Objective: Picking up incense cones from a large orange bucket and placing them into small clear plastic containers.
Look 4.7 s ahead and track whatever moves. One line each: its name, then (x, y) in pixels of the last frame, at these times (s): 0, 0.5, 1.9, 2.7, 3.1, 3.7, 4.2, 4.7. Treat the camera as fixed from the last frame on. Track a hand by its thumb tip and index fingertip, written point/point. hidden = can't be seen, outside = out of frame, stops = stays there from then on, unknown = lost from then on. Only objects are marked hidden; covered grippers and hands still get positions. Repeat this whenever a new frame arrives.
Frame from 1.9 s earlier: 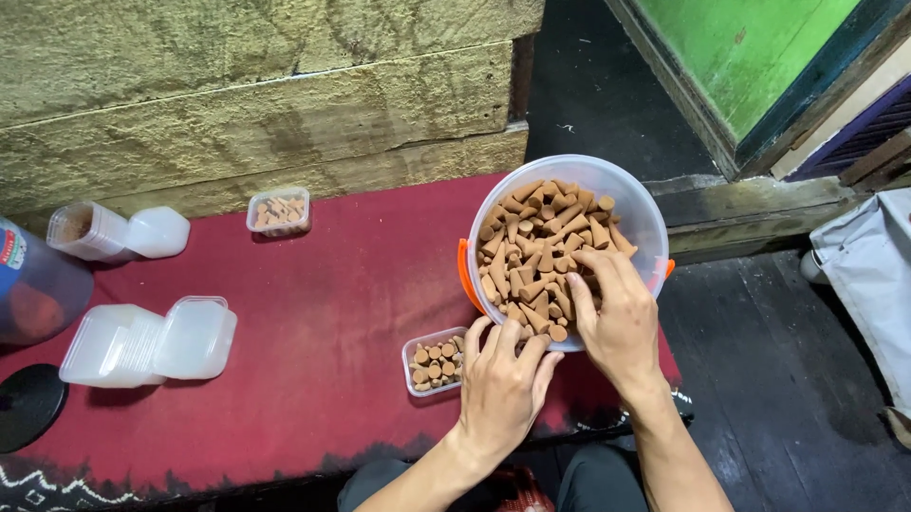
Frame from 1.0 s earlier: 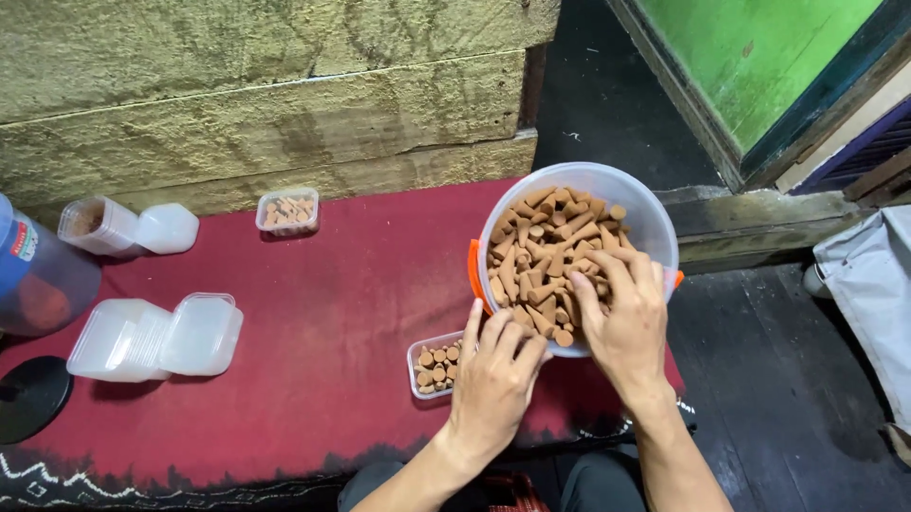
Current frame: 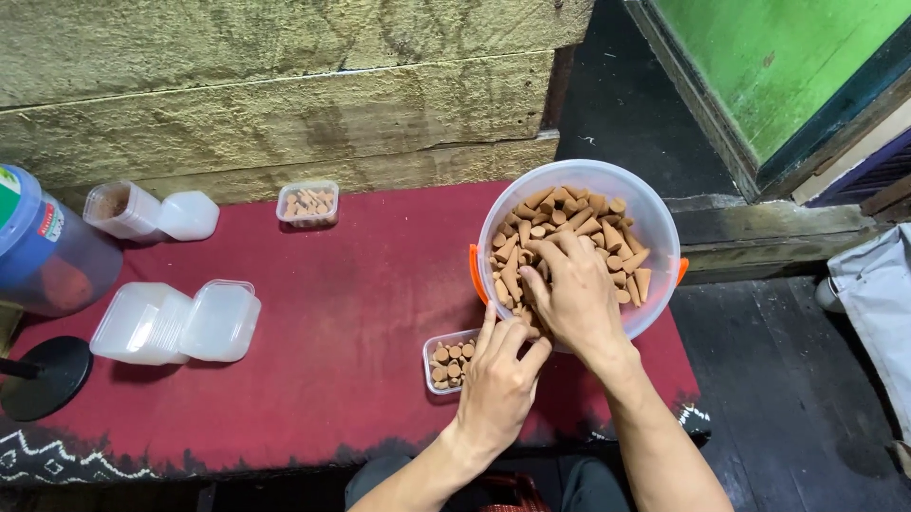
left hand: (529, 344)/(542, 344) (540, 344)/(549, 335) (549, 351)/(546, 343) (548, 354)/(548, 347) (550, 356)/(549, 340) (546, 369)/(540, 356) (554, 364)/(548, 339) (551, 360)/(542, 352)
right hand: (526, 268)/(530, 246) (564, 250)/(561, 242) (541, 268)/(537, 264) (539, 266)/(534, 256) (546, 268)/(542, 263) (536, 276)/(536, 275) (546, 263)/(545, 262) (539, 267)/(544, 263)

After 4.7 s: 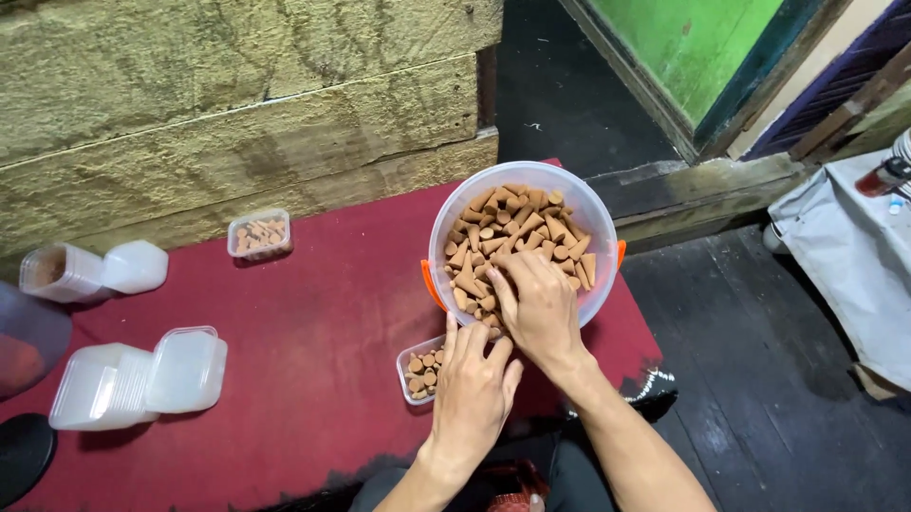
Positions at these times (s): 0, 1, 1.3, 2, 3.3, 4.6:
left hand: (516, 357)/(507, 351) (527, 353)/(510, 331) (526, 354)/(504, 351) (530, 359)/(509, 348) (530, 366)/(511, 350) (540, 369)/(523, 355)
right hand: (491, 270)/(495, 265) (540, 251)/(538, 240) (517, 274)/(523, 269) (516, 249)/(533, 252) (539, 241)/(524, 238) (558, 257)/(543, 253)

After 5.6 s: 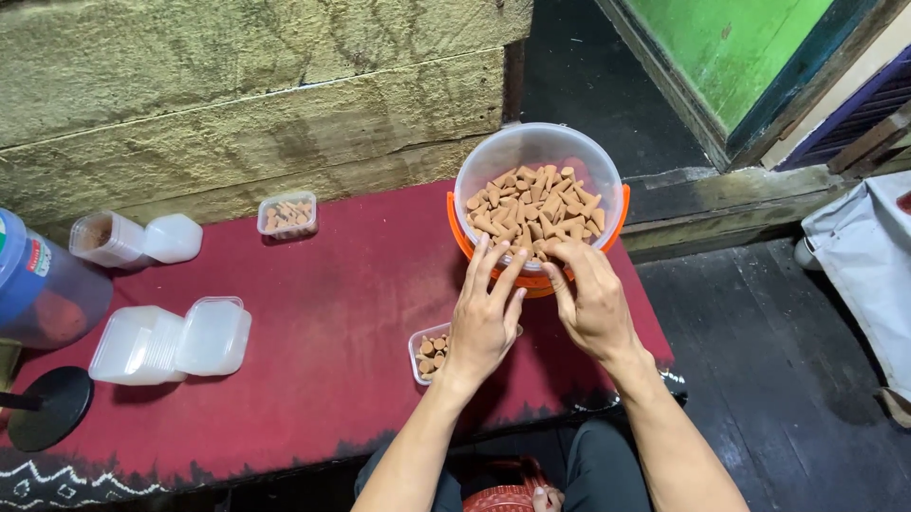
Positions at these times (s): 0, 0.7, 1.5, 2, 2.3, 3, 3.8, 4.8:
brown incense cone: hidden (525, 264) (470, 330) (474, 332) (471, 339) hidden hidden hidden
left hand: (524, 287)/(527, 251) (513, 303)/(506, 261) (452, 350)/(451, 330) (464, 359)/(461, 327) (466, 364)/(463, 329) (461, 364)/(459, 333) (480, 365)/(465, 318) (465, 340)/(460, 331)
right hand: (541, 263)/(540, 247) (527, 274)/(526, 256) (481, 331)/(471, 325) (485, 341)/(477, 333) (477, 346)/(476, 336) (473, 350)/(473, 341) (472, 335)/(477, 331) (472, 339)/(476, 333)

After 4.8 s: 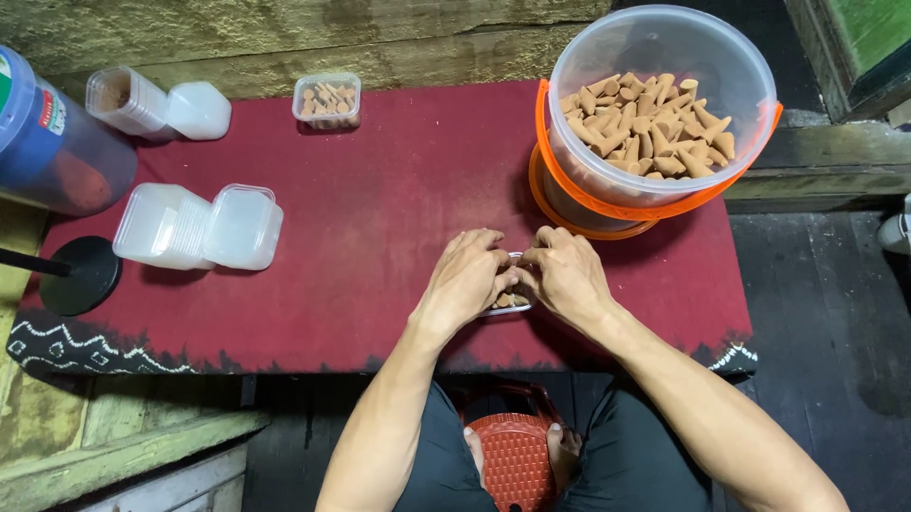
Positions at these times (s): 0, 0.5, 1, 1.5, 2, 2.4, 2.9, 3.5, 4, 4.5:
clear bucket of incense cones with orange handle: (658, 117) (658, 117) (658, 117) (658, 117) (658, 117) (658, 117) (658, 117) (658, 117) (658, 132) (653, 164)
left hand: (513, 280)/(508, 268) (506, 282)/(508, 265) (504, 279)/(509, 267) (506, 294)/(508, 275) (509, 294)/(509, 273) (517, 278)/(519, 259) (593, 247)/(615, 197) (618, 234)/(640, 163) (629, 236)/(634, 205) (619, 274)/(631, 243)
right hand: (519, 279)/(525, 273) (511, 274)/(526, 269) (528, 270)/(528, 265) (530, 287)/(532, 285) (528, 288)/(530, 288) (534, 285)/(539, 283) (599, 266)/(604, 259) (649, 228)/(698, 176) (648, 235)/(673, 213) (702, 206)/(721, 186)

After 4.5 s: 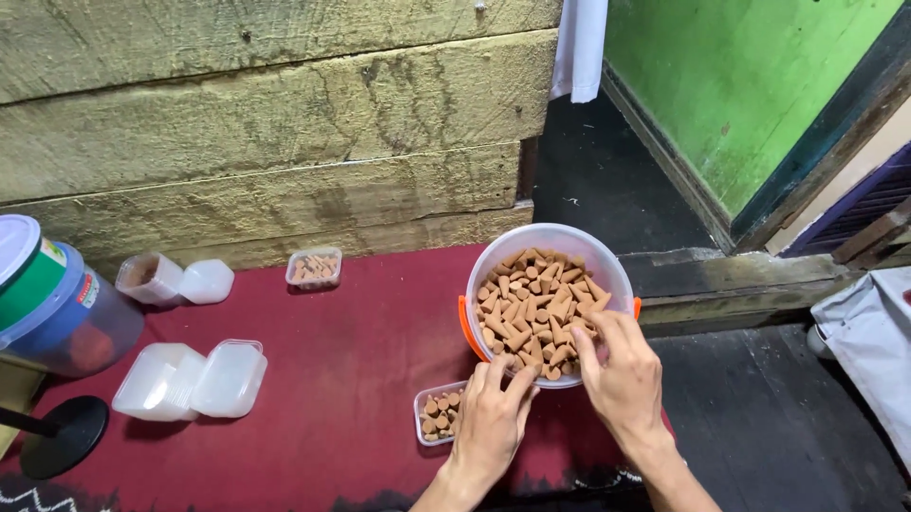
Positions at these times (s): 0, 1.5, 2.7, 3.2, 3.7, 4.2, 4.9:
clear bucket of incense cones with orange handle: (549, 304) (552, 334) (543, 310) (534, 302) (539, 290) (538, 276) (541, 276)
brown incense cone: hidden hidden (552, 401) (541, 391) (541, 381) (546, 352) (521, 380)
left hand: (534, 388)/(537, 362) (545, 414)/(539, 405) (539, 396)/(537, 374) (528, 386)/(530, 361) (528, 380)/(528, 351) (507, 378)/(533, 321) (482, 373)/(494, 338)
right hand: (575, 332)/(585, 318) (568, 299)/(576, 303) (556, 386)/(555, 387) (545, 399)/(543, 395) (543, 386)/(539, 379) (551, 353)/(546, 352) (527, 377)/(519, 380)

